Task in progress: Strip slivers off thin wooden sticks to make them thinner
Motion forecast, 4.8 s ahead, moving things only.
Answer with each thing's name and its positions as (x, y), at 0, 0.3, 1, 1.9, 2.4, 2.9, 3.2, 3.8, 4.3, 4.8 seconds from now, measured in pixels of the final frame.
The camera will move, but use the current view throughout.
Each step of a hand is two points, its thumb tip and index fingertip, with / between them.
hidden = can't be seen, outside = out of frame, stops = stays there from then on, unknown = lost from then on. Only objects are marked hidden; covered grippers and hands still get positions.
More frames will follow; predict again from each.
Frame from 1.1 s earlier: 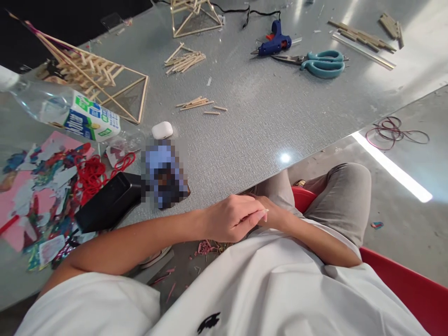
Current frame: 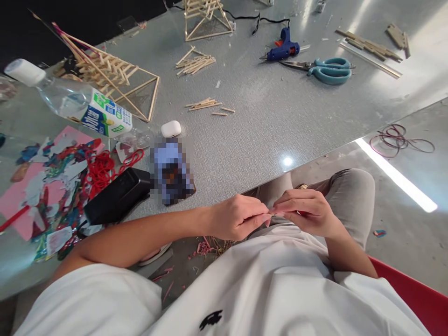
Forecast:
short thin wooden stick: (270, 214) (270, 217) (269, 210) (271, 217) (262, 214) (263, 213) (262, 210) stops
left hand: (266, 218)/(264, 230) (266, 219)/(263, 231) (266, 215)/(261, 224) (270, 220)/(258, 230) (268, 217)/(259, 227) (267, 216)/(265, 226) (267, 214)/(264, 224) (267, 214)/(271, 220) (266, 213)/(257, 222) (268, 212)/(255, 221)
right hand: (277, 213)/(271, 216) (275, 215)/(271, 218) (273, 208)/(271, 213) (276, 216)/(272, 218) (275, 216)/(270, 218) (273, 212)/(273, 217) (277, 210)/(273, 213) (280, 205)/(288, 216) (267, 204)/(262, 209) (274, 215)/(269, 216)

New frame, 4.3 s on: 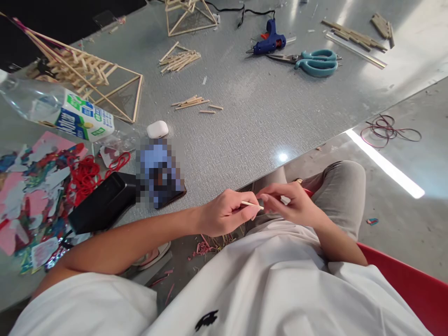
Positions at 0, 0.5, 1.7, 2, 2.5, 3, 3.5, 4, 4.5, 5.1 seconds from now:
right hand: (259, 201)/(255, 206) (267, 211)/(262, 213) (268, 204)/(266, 207) (252, 208)/(257, 212) (259, 210)/(268, 222) (263, 213)/(268, 226) stops

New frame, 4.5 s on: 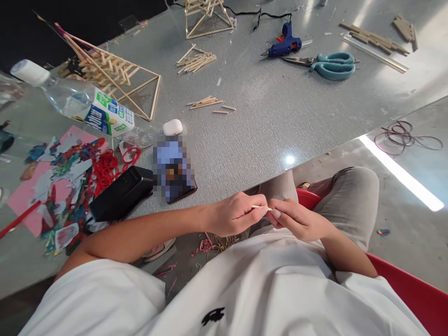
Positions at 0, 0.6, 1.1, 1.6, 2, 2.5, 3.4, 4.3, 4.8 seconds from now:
left hand: (268, 211)/(255, 219) (268, 211)/(255, 219) (269, 211)/(254, 220) (268, 213)/(256, 219) (269, 214)/(257, 220) (267, 212)/(258, 220) (267, 211)/(264, 223) (266, 209)/(253, 219) (266, 208)/(258, 222)
right hand: (271, 214)/(279, 226) (270, 214)/(279, 226) (274, 215)/(277, 231) (273, 214)/(281, 229) (271, 214)/(282, 226) (272, 211)/(280, 226) (273, 211)/(273, 229) (276, 210)/(272, 216) unknown

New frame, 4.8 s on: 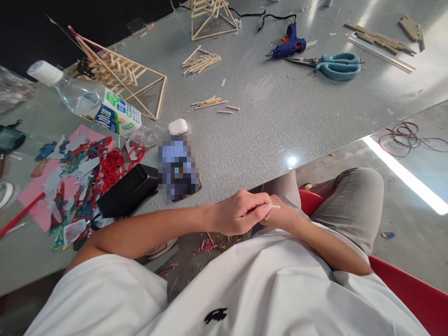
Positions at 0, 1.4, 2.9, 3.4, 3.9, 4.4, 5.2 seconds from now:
left hand: (270, 207)/(261, 221) (270, 209)/(257, 218) (268, 209)/(255, 219) (267, 208)/(255, 218) (273, 212)/(263, 221) (272, 212)/(265, 221) (262, 215)/(262, 223)

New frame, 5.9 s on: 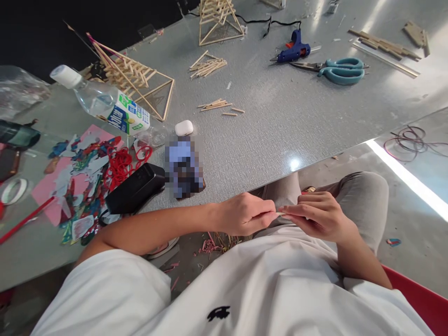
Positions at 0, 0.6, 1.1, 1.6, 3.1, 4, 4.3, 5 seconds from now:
left hand: (273, 215)/(265, 223) (264, 219)/(265, 227) (279, 237)/(271, 230) (275, 220)/(274, 224) (278, 217)/(282, 213) (279, 213)/(272, 211) (278, 213)/(268, 210) (278, 212)/(280, 212)
right hand: (285, 214)/(281, 212) (290, 212)/(285, 211) (291, 214)/(285, 212) (287, 212)/(282, 213) (294, 212)/(288, 210) (293, 209)/(288, 206) stops

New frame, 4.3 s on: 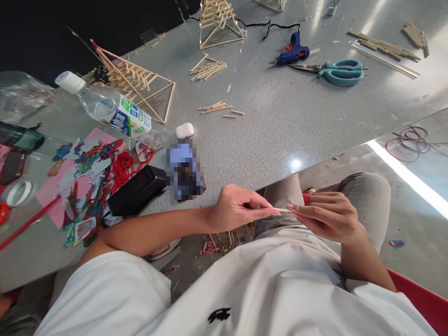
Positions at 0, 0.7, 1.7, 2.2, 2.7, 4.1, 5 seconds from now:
short thin wooden stick: (284, 211) (285, 210) (282, 206) (280, 207) (279, 204) stops
left hand: (279, 215)/(268, 212) (278, 214)/(280, 214) (278, 209)/(278, 206) (276, 211)/(282, 210) (275, 207)/(283, 209) (275, 203)/(282, 205) (274, 213)/(290, 205)
right hand: (294, 211)/(289, 208) (294, 210)/(288, 207) (290, 208)/(287, 206) (284, 210)/(286, 223) (282, 208)/(281, 220) (278, 206)/(276, 218) (285, 205)/(284, 221)

